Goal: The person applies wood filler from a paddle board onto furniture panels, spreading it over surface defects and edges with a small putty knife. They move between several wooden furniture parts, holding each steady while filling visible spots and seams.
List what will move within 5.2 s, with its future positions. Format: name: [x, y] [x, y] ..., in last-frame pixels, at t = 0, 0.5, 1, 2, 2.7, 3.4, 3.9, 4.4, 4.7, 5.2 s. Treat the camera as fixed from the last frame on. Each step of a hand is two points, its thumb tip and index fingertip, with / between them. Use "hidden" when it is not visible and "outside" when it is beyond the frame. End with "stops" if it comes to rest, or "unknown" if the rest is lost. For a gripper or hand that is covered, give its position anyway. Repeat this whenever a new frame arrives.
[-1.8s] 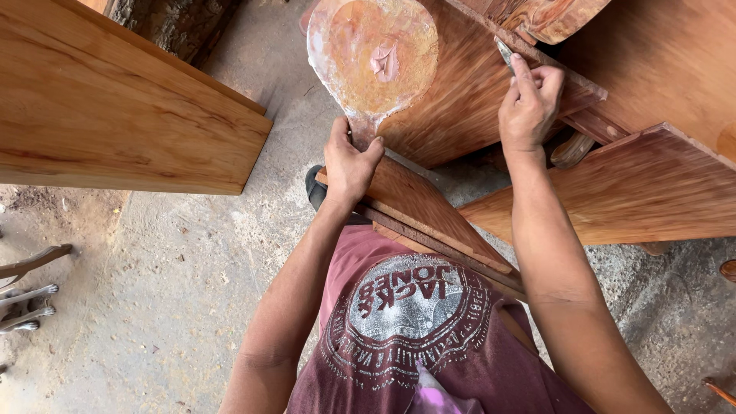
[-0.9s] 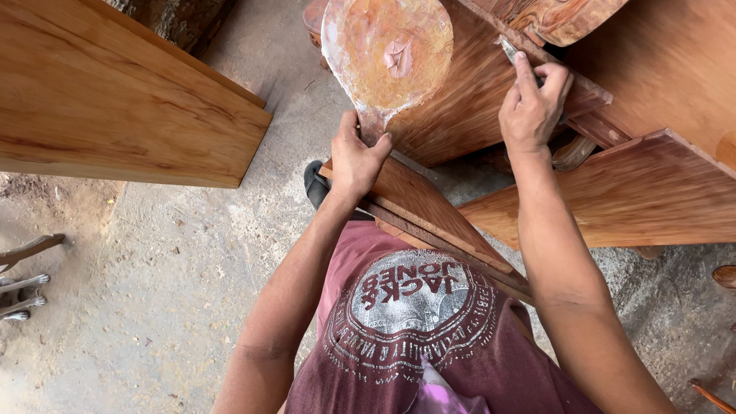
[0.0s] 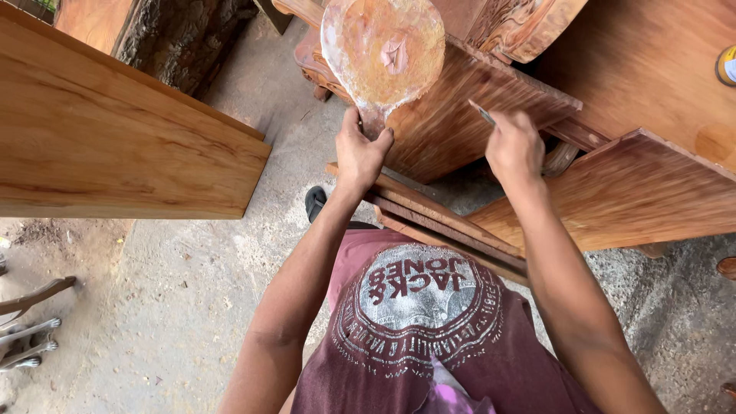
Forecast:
round wooden filler paddle: [383, 52] [405, 24] [391, 2] [325, 103] [359, 131] [351, 54] [347, 57] [347, 53] stops
small putty knife: [485, 115] [530, 173] [554, 163] [407, 166] [431, 181] [450, 113] [454, 111] [454, 111] [454, 112] [440, 125]
light brown wooden panel: [431, 239] [458, 207] [467, 180] [481, 155] stops
dark red wooden panel: [443, 230] [447, 171] [410, 138] [416, 94] stops
orange-brown wooden panel: [431, 207] [465, 158] [480, 129] [485, 18] stops
left hand: [390, 125]/[373, 109] [423, 52]/[404, 40] [422, 29]/[403, 17] [294, 163]/[286, 151] [309, 175]/[308, 159] [291, 91]/[291, 74] [284, 90]/[286, 74] [286, 87]/[290, 69] stops
right hand: [495, 117]/[490, 102] [542, 178]/[545, 175] [559, 164]/[565, 158] [412, 188]/[417, 175] [422, 199]/[432, 187] [443, 126]/[458, 112] [445, 126]/[460, 112] [448, 122]/[464, 109] [450, 120]/[467, 107] [433, 135]/[451, 121]

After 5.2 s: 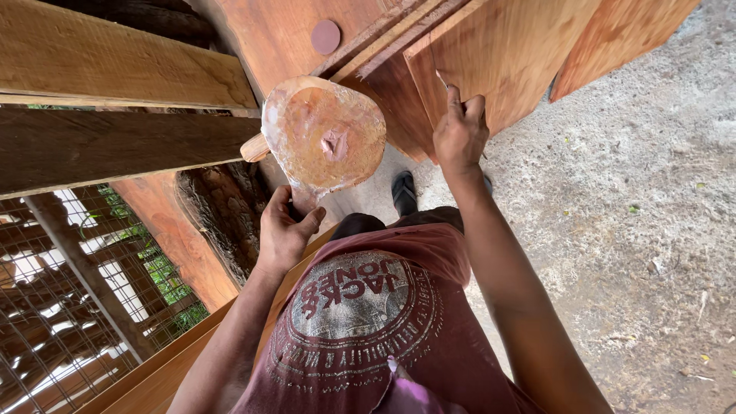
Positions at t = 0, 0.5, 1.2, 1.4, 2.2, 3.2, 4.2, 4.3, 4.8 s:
round wooden filler paddle: [323, 136] [348, 130] [369, 124] [341, 136] [310, 140] [307, 124] [374, 103] [384, 109] [428, 162]
small putty knife: [445, 84] [421, 132] [482, 79] [482, 28] [459, 22] [466, 14] [398, 120] [410, 139] [487, 164]
left hand: [322, 210]/[311, 195] [342, 206]/[330, 189] [382, 200]/[369, 189] [368, 204]/[355, 195] [352, 203]/[340, 199] [346, 191]/[333, 187] [385, 182]/[371, 163] [388, 192]/[375, 171] [451, 226]/[434, 226]
right hand: [450, 98]/[449, 69] [443, 147]/[433, 125] [502, 96]/[484, 80] [506, 34]/[485, 18] [472, 29]/[452, 19] [471, 16]/[450, 11] [419, 126]/[394, 118] [439, 139]/[418, 128] [499, 165]/[491, 155]

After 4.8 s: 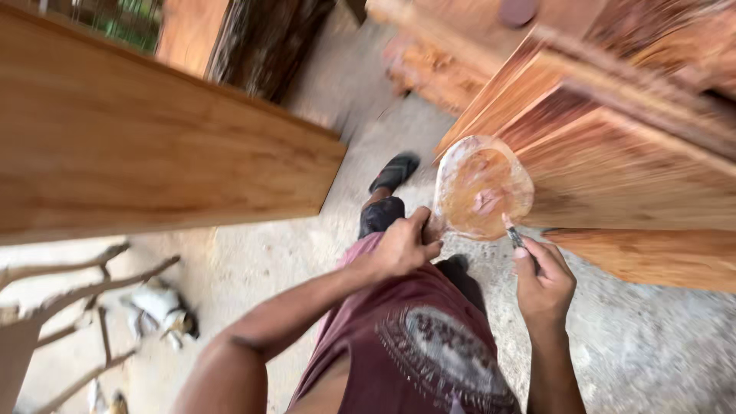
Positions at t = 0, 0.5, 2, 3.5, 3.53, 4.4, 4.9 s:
round wooden filler paddle: [483, 187] [441, 200] [446, 171] [441, 183] [442, 182] [447, 182] [453, 181]
small putty knife: [515, 238] [466, 225] [647, 128] [625, 140] [635, 137] [605, 146] [614, 138]
left hand: [439, 242]/[426, 227] [438, 239]/[423, 233] [447, 190]/[443, 176] [445, 188]/[440, 172] [445, 187]/[440, 172] [449, 185]/[444, 172] [454, 184]/[449, 170]
right hand: [521, 249]/[524, 237] [468, 224]/[467, 215] [643, 141]/[656, 126] [647, 143]/[627, 129] [654, 144]/[635, 127] [630, 142]/[602, 128] [642, 138]/[617, 128]

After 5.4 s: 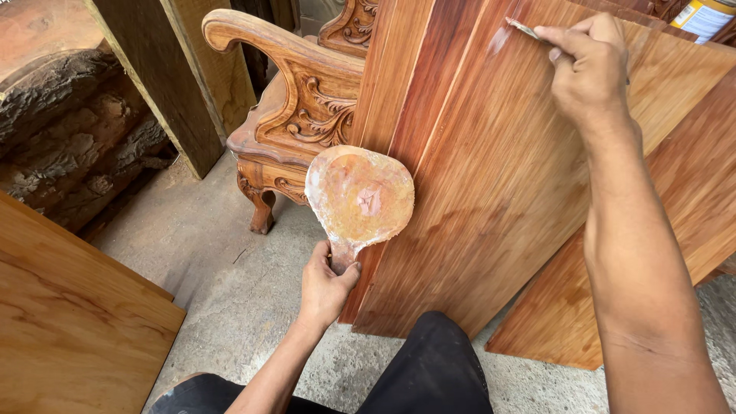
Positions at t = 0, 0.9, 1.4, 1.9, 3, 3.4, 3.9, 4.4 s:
round wooden filler paddle: [359, 198] [350, 193] [266, 267] [311, 304] stops
small putty knife: [531, 32] [503, 40] [427, 234] [501, 254] outside outside outside [690, 162]
light brown wooden panel: [506, 178] [506, 178] [506, 178] [506, 178] outside outside outside [533, 174]
left hand: [356, 264]/[344, 249] [346, 259]/[334, 250] [278, 299]/[269, 297] [358, 269]/[341, 245] [707, 369]/[715, 297] [729, 294]/[675, 234] [593, 236]/[575, 234] [420, 135]/[389, 113]
right hand: [539, 48]/[511, 38] [537, 44]/[515, 27] [438, 245]/[433, 231] [504, 264]/[502, 259] outside outside outside [651, 143]/[672, 138]

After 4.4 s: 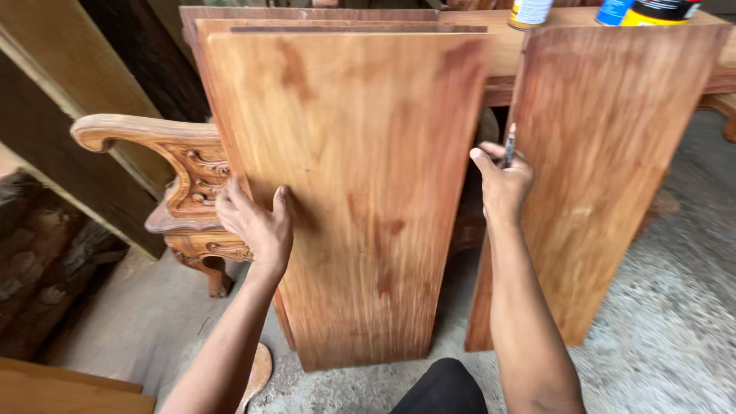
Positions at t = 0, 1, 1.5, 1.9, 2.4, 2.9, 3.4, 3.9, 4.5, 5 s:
small putty knife: [509, 147] [446, 51] [465, 52] [451, 38] [454, 39] [456, 46] [445, 55] [450, 41] [450, 50] [444, 50]
light brown wooden panel: [362, 201] [361, 185] [355, 187] stops
left hand: [287, 186]/[248, 177] [352, 86]/[311, 36] [351, 88]/[310, 40] stops
right hand: [474, 140]/[489, 131] [450, 73]/[453, 48] [474, 66]/[467, 50] [464, 41]/[447, 30] [475, 39]/[453, 36] [479, 50]/[456, 54] [469, 54]/[449, 51] [463, 51]/[448, 38] [462, 64]/[452, 45] [462, 59]/[447, 44]

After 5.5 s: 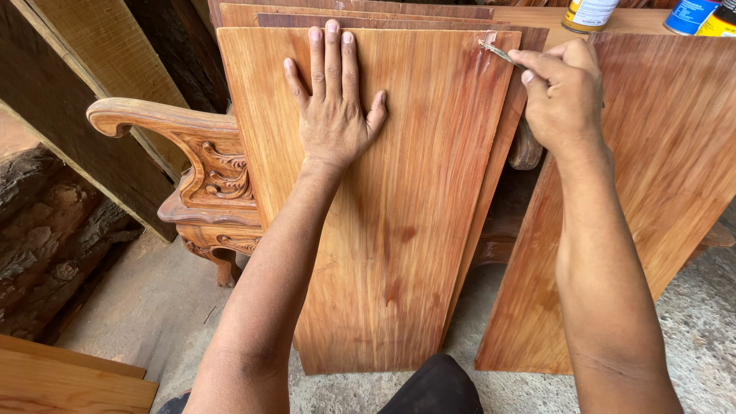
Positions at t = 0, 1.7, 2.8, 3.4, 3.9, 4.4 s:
small putty knife: [504, 54] [512, 40] [407, 232] [306, 348] [283, 369] [294, 349]
light brown wooden panel: [377, 201] [377, 202] [382, 262] [347, 290] stops
left hand: [383, 90]/[342, 34] [378, 89]/[338, 34] [343, 233]/[330, 204] outside outside [269, 406]/[254, 404]
right hand: [516, 71]/[503, 54] [536, 52]/[520, 38] [423, 249]/[415, 240] [318, 351]/[314, 343] [297, 368]/[292, 363] [303, 355]/[298, 346]

